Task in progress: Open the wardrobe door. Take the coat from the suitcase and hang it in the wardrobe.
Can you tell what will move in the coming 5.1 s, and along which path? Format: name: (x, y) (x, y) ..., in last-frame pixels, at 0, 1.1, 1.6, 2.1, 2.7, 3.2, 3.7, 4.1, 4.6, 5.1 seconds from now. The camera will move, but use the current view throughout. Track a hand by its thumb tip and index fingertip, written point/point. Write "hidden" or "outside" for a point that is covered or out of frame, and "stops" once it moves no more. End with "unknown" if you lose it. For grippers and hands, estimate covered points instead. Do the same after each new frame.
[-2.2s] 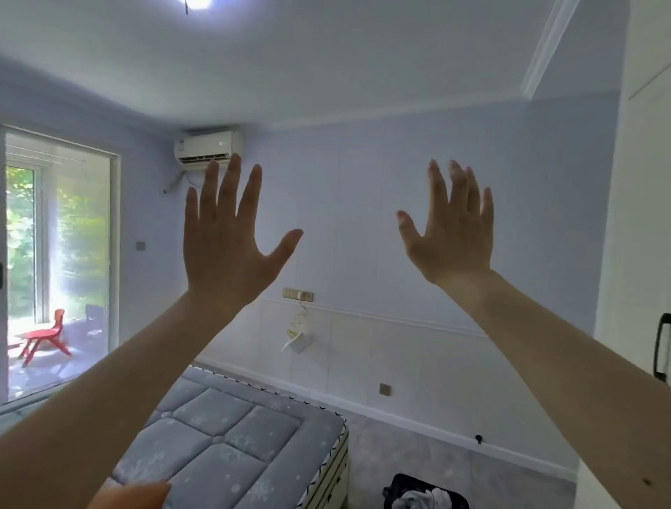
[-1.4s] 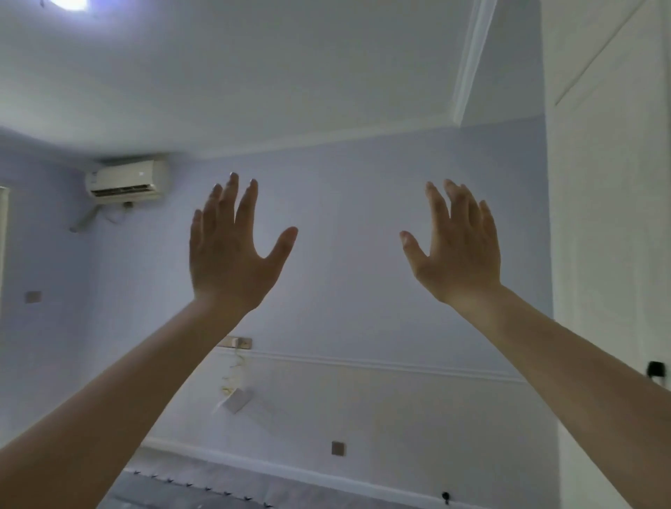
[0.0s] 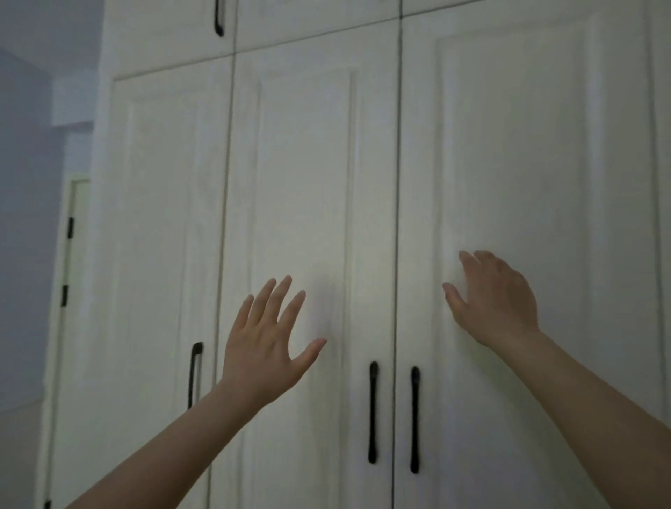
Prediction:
white wardrobe door: (309, 304) (296, 343) (292, 354) (277, 379) (193, 408) (96, 387) (25, 400) outside stops
white wardrobe door: (529, 289) (529, 289) (495, 362) (500, 394) (612, 485) outside outside outside outside outside
left hand: (322, 337)/(300, 296) (372, 392)/(369, 375) (372, 397)/(375, 414) (351, 430)/(345, 450) (194, 484)/outside (65, 506)/(54, 484) outside outside/(143, 498) outside/(242, 507) outside/(225, 453)
right hand: (448, 285)/(466, 255) (422, 380)/(419, 401) (413, 397)/(409, 417) (422, 441)/(421, 446) outside outside outside outside outside outside/(521, 494)

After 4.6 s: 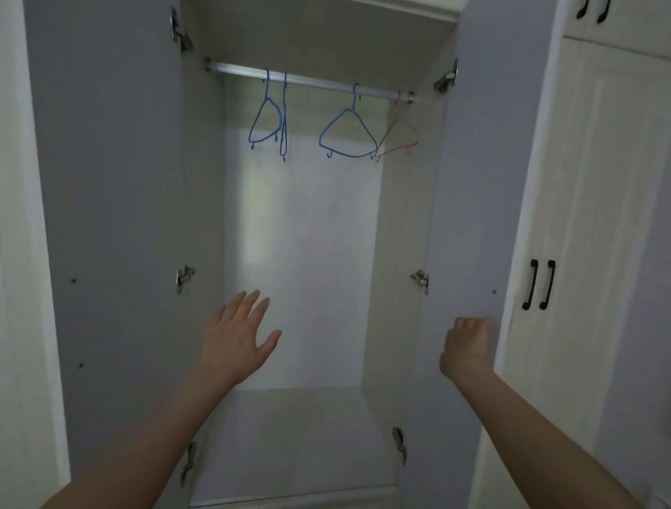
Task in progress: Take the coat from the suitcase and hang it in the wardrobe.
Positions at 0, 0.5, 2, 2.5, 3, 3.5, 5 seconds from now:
white wardrobe door: (477, 257) (442, 237) stops
left hand: (278, 328)/(261, 303) (270, 308)/(248, 280) unknown
right hand: (448, 348)/(461, 323) (370, 310)/(382, 276) outside outside outside outside outside

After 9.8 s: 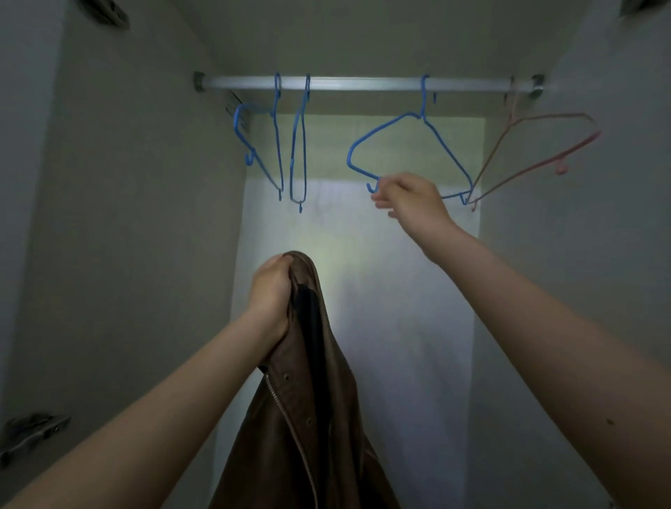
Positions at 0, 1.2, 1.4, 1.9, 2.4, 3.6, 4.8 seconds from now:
brown leather coat: (304, 409) (267, 378) (265, 396) outside hidden hidden hidden
blue clothes hanger: (413, 152) (422, 145) (411, 191) (400, 287) (335, 383) outside outside
left hand: (285, 262)/(300, 259) (271, 277)/(283, 274) (271, 295)/(282, 296) (256, 369)/(264, 378) outside outside outside
right hand: (383, 184)/(373, 195) (403, 161)/(390, 159) (407, 198)/(391, 199) (446, 335)/(426, 333) outside outside outside

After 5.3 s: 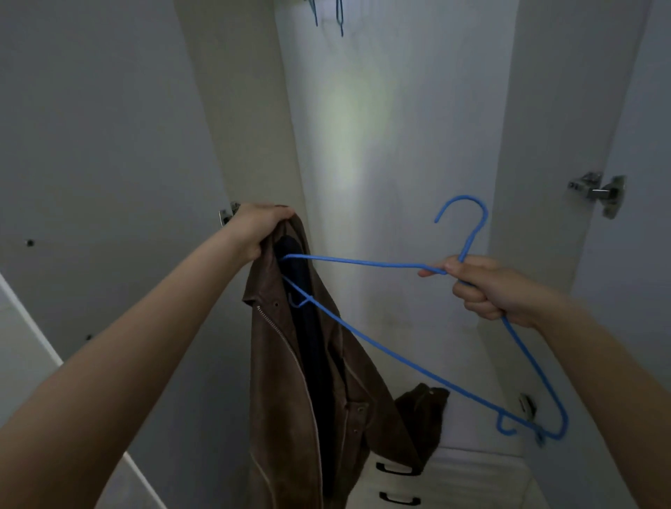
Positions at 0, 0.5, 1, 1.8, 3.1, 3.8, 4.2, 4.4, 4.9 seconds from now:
brown leather coat: (320, 378) (320, 373) (333, 338) (323, 323) (328, 314) (352, 304) (336, 296) (344, 295) (350, 306)
blue clothes hanger: (435, 310) (385, 337) (395, 278) (388, 219) (333, 213) (354, 190) (344, 183) (334, 187) (336, 197)
left hand: (293, 212)/(294, 218) (329, 198)/(331, 204) (351, 152)/(357, 173) (312, 176)/(283, 185) (243, 181)/(212, 196) (279, 181)/(253, 212) (270, 185)/(242, 212) (259, 202)/(239, 224) (251, 194)/(232, 219)
right hand: (442, 257)/(419, 271) (363, 273)/(347, 278) (409, 212)/(390, 215) (487, 234)/(456, 248) (461, 195)/(449, 199) (452, 209)/(467, 198) (447, 182)/(442, 191) (406, 138)/(408, 153) (400, 170)/(430, 198)

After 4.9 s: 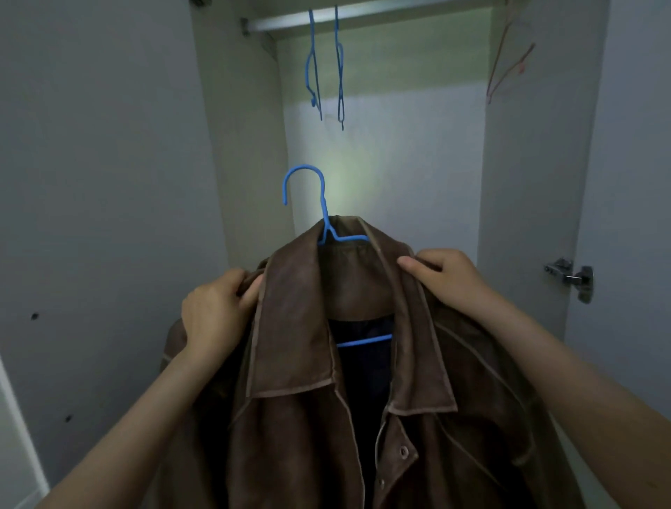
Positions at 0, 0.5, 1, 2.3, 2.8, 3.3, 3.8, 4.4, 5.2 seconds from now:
brown leather coat: (351, 388) (358, 384) (388, 365) (472, 194) (450, 175) (432, 160) (438, 163) (421, 182) (421, 182)
blue clothes hanger: (341, 278) (358, 269) (375, 247) (447, 83) (434, 70) (422, 59) (422, 61) (409, 58) hidden
left hand: (263, 275)/(239, 294) (275, 274)/(254, 286) (294, 249)/(288, 223) (411, 133)/(405, 118) (401, 125)/(396, 110) (394, 127)/(390, 115) (402, 134)/(397, 120) (367, 147)/(361, 130) (197, 168)/(177, 149)
right hand: (399, 257)/(425, 281) (414, 239)/(430, 264) (433, 221)/(439, 239) (481, 54)/(499, 59) unknown

